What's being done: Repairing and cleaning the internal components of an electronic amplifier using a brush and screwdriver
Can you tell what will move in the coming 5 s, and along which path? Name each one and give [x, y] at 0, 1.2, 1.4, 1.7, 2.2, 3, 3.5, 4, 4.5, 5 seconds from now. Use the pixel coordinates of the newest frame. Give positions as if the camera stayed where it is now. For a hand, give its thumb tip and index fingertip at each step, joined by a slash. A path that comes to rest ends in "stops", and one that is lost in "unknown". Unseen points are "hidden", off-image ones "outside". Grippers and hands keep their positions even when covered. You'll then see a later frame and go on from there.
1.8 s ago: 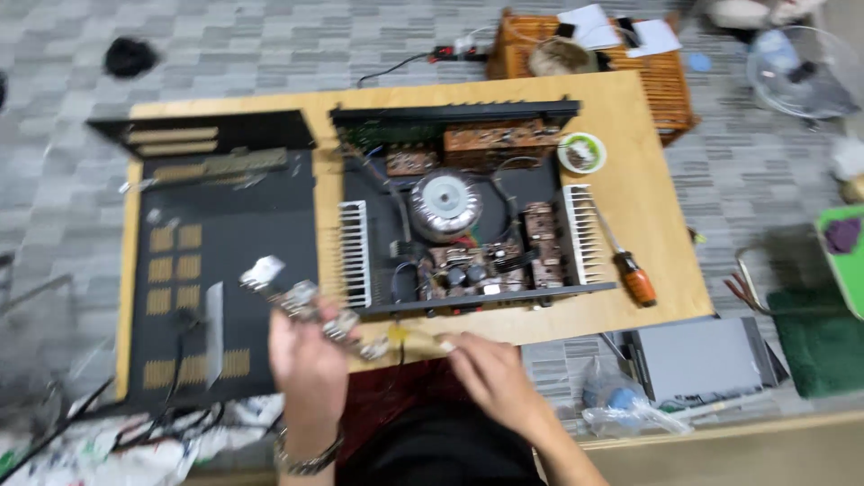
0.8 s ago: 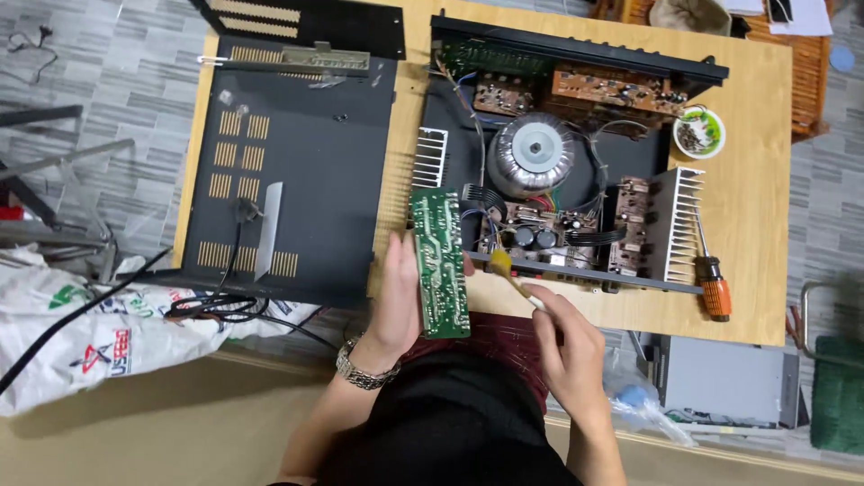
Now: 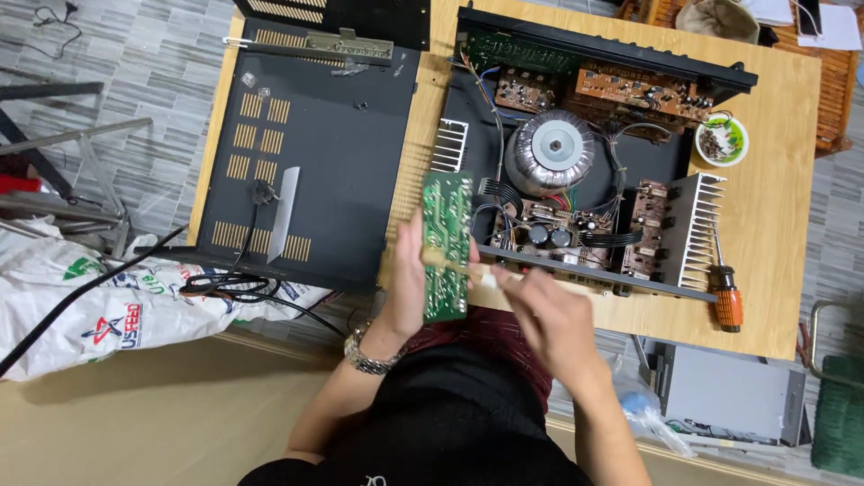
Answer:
green and brown circuit board: [447, 246] [460, 257] [423, 231] [451, 250] [402, 226] [453, 251] [418, 237] [422, 245] [440, 254] [497, 300]
yellow and white toothbrush: [467, 270] [493, 232] [468, 295] [494, 270] [454, 311] [493, 247] [475, 314] [570, 277] [501, 285] [556, 261]
left hand: [401, 222]/[449, 199] [435, 229]/[470, 219] [400, 209]/[438, 203] [425, 226]/[465, 222] [372, 210]/[408, 198] [423, 225]/[453, 207] [389, 213]/[425, 205] [394, 219]/[430, 213] [411, 228]/[445, 219] [483, 269]/[511, 263]
right hand: [509, 293]/[494, 284] [518, 260]/[506, 245] [493, 316]/[484, 300] [521, 295]/[511, 281] [479, 335]/[477, 333] [517, 284]/[504, 261] [509, 325]/[495, 308] [589, 302]/[579, 288] [521, 302]/[516, 294] [577, 289]/[571, 273]

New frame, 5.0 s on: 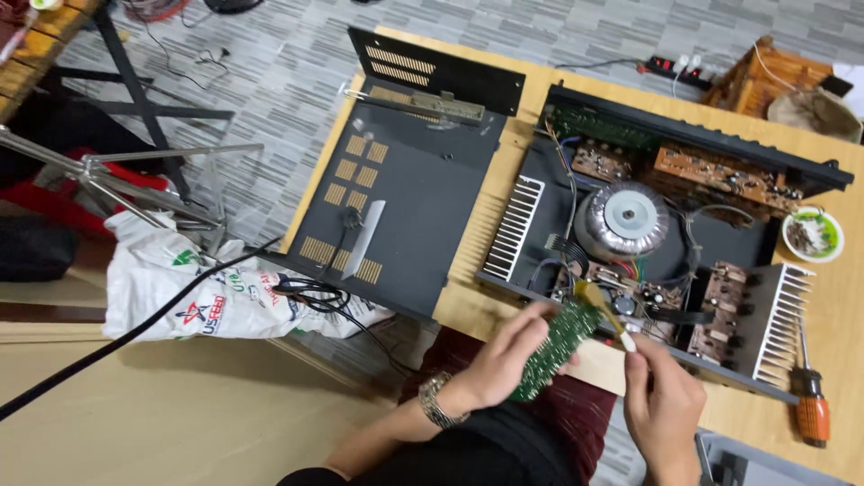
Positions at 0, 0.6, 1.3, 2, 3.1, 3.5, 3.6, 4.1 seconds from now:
green and brown circuit board: [552, 350] [514, 322] [492, 305] [495, 300] [487, 299] [446, 270] [456, 279] [538, 254]
yellow and white toothbrush: [616, 325] [593, 343] [524, 369] [523, 345] [533, 323] [493, 276] [503, 286] [568, 268]
left hand: [542, 316]/[570, 317] [501, 294]/[528, 291] [476, 276]/[508, 279] [517, 304]/[514, 289] [480, 275]/[498, 271] [430, 248]/[456, 248] [441, 254]/[467, 256] [535, 235]/[547, 225]
right hand: [635, 357]/[630, 341] [612, 372]/[606, 360] [540, 383]/[546, 386] [549, 370]/[546, 365] unknown

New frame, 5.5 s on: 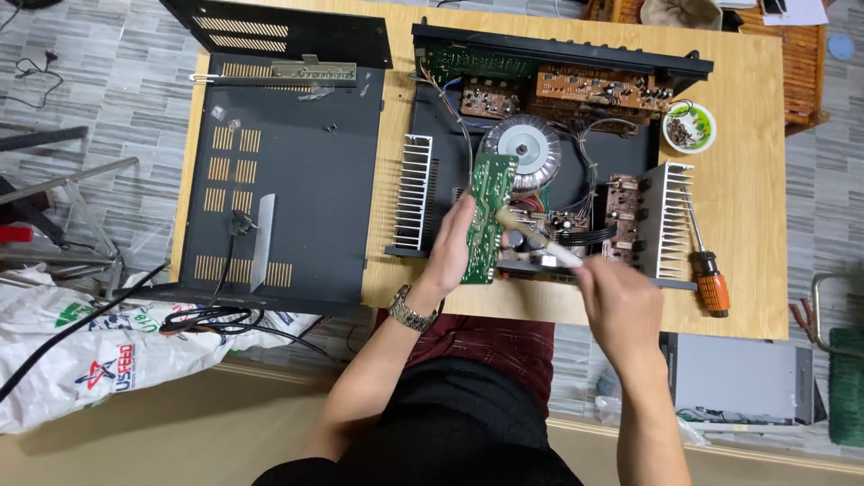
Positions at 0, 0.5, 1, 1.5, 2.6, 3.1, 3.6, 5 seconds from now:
green and brown circuit board: [487, 219] [463, 246] [391, 245] [456, 306] [412, 286] [415, 261] [408, 278] [391, 280]
yellow and white toothbrush: [545, 244] [517, 291] [536, 301] [470, 312] [469, 315] [463, 305] [489, 279] [449, 302]
left hand: [469, 201]/[496, 189] [447, 230]/[462, 229] [399, 233]/[402, 222] [461, 318]/[457, 288] [427, 287]/[410, 264] [422, 277]/[394, 235] [382, 251]/[409, 224] [362, 258]/[411, 228]
right hand: [576, 265]/[586, 281] [553, 307]/[563, 321] [562, 324]/[561, 340] [490, 332]/[484, 356] [491, 335]/[511, 356] [477, 341]/[486, 363] [508, 320]/[493, 330] [469, 332]/[462, 333]

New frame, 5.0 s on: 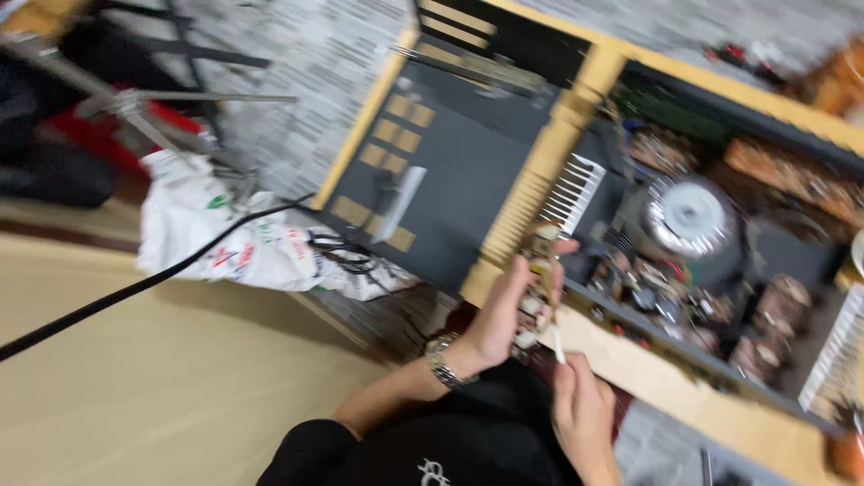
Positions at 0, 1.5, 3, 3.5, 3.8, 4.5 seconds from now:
green and brown circuit board: [536, 288] [544, 305] [534, 317] [525, 320] [492, 312] [536, 325]
yellow and white toothbrush: [555, 331] [630, 331] hidden hidden outside [578, 329]
left hand: [522, 257]/[572, 248] [533, 260]/[578, 280] [521, 274]/[572, 288] [512, 278]/[565, 293] [478, 273]/[525, 287] [542, 296]/[539, 250]
right hand: [565, 369]/[556, 366] [659, 353]/[658, 364] unknown

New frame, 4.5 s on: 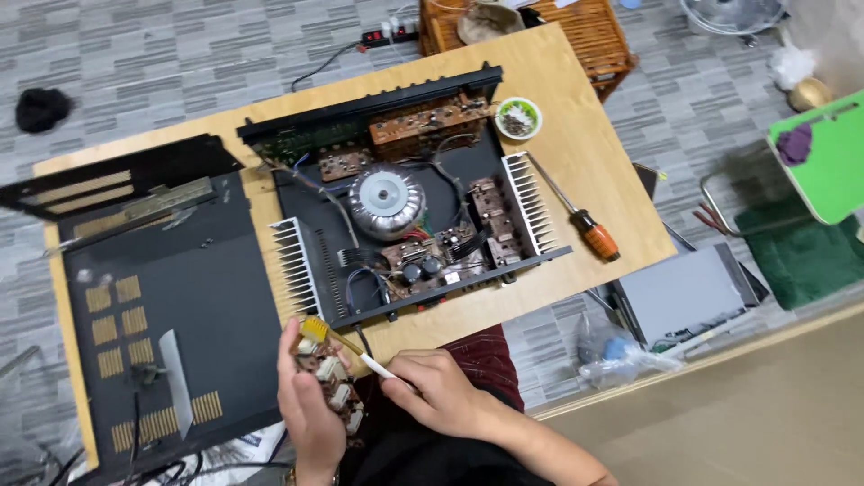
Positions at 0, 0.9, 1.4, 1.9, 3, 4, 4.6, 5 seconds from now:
green and brown circuit board: [331, 385] [312, 352] [314, 348] [299, 357] [321, 372] [312, 373] [315, 376] [312, 387]
yellow and white toothbrush: [360, 355] [357, 321] [348, 332] [361, 347] [361, 343] [379, 340] [410, 337] [426, 344]
left hand: [298, 370]/[291, 322] [291, 341]/[293, 290] [285, 335]/[294, 289] [260, 337]/[269, 285] [278, 354]/[289, 298] [288, 377]/[299, 314] [304, 392]/[317, 324] [315, 407]/[335, 340]
right hand: [383, 379]/[396, 388] [382, 355]/[366, 326] [378, 375]/[363, 339] [388, 373]/[371, 343] [390, 371]/[374, 340] [407, 375]/[388, 347] [438, 357]/[417, 337] [456, 360]/[431, 341]

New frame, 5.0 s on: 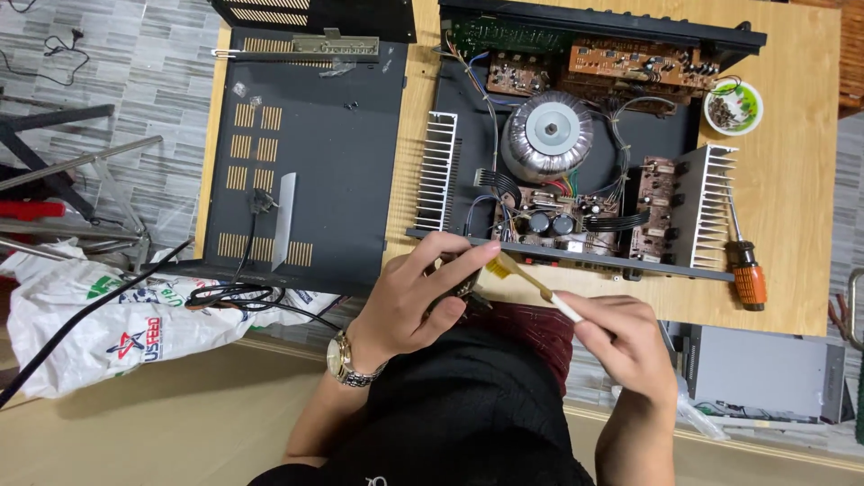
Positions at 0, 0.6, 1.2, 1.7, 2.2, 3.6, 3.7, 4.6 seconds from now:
green and brown circuit board: [459, 281] [459, 278] [468, 278] [460, 267] [475, 269] [465, 273] [465, 275] [456, 277]
yellow and white toothbrush: [548, 294] [547, 280] [555, 270] [591, 249] [556, 273] [563, 298] [531, 296] [556, 254]
left hand: [459, 300]/[494, 247] [464, 299]/[491, 245] [470, 299]/[487, 231] [468, 291]/[479, 228] [488, 299]/[492, 235] [476, 300]/[489, 234] [477, 300]/[489, 234] [448, 289]/[482, 237]
right hand: [575, 324]/[554, 293] [573, 315]/[558, 289] [577, 300]/[556, 275] [608, 292]/[580, 285] [576, 282]/[558, 268] [580, 300]/[558, 285] [570, 301]/[549, 287] [580, 277]/[563, 264]

